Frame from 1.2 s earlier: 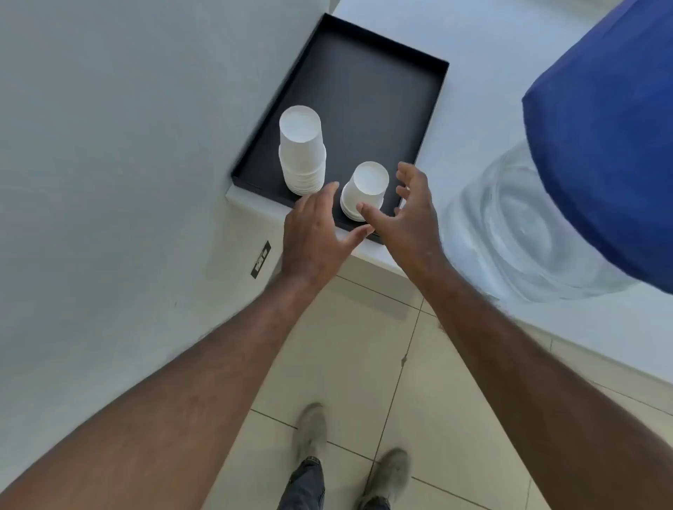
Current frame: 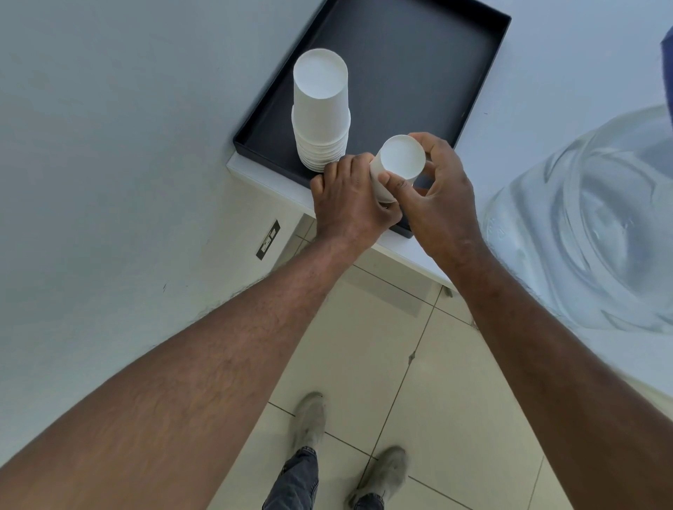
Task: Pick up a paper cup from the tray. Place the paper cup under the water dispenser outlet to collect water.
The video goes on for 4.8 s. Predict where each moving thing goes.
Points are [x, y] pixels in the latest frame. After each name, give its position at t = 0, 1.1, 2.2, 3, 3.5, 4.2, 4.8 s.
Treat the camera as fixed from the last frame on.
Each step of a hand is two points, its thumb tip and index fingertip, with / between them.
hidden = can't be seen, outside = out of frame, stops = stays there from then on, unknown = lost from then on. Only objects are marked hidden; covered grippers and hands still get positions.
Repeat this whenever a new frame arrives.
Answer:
white paper cup: [397, 166] [407, 166] [435, 154] [433, 158] [439, 152] [464, 316] [528, 432]
short stack of white paper cups: [385, 191] [391, 191] [395, 174] [394, 186] [395, 179] stops
left hand: [399, 196]/[368, 162] [377, 192]/[373, 162] [408, 195]/[391, 150] [410, 206]/[389, 155] [405, 196]/[382, 158] [396, 299]/[387, 263] [541, 394]/[548, 348]
right hand: [383, 172]/[409, 142] [390, 166]/[417, 142] [425, 141]/[457, 140] [419, 140]/[448, 139] [418, 151]/[468, 124] [455, 336]/[490, 327] [511, 444]/[547, 430]

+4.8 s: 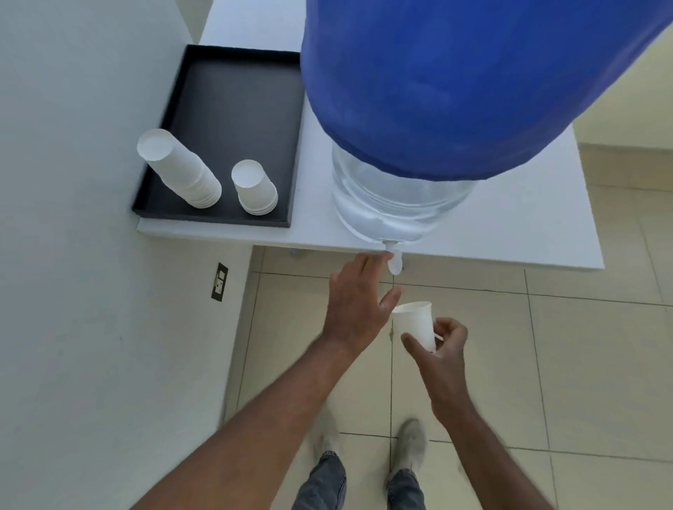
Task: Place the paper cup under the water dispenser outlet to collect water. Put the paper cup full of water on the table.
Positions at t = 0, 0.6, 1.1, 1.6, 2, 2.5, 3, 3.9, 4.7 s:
white paper cup: [414, 326] [393, 279] [395, 270] [398, 271] [397, 272] [398, 273] [399, 274] [401, 279] [579, 238]
left hand: [398, 292]/[390, 259] [394, 276]/[399, 252] [400, 250]/[401, 250] [402, 246]/[399, 250] [401, 247]/[398, 250] [401, 247]/[398, 251] [401, 250]/[402, 248] [394, 283]/[398, 275] [522, 246]/[520, 222]
right hand: [402, 338]/[430, 320] [374, 293]/[394, 269] [378, 285]/[397, 260] [382, 287]/[402, 259] [383, 288]/[403, 260] [385, 287]/[403, 259] [384, 289]/[404, 261] [386, 291]/[406, 267] [562, 249]/[590, 223]

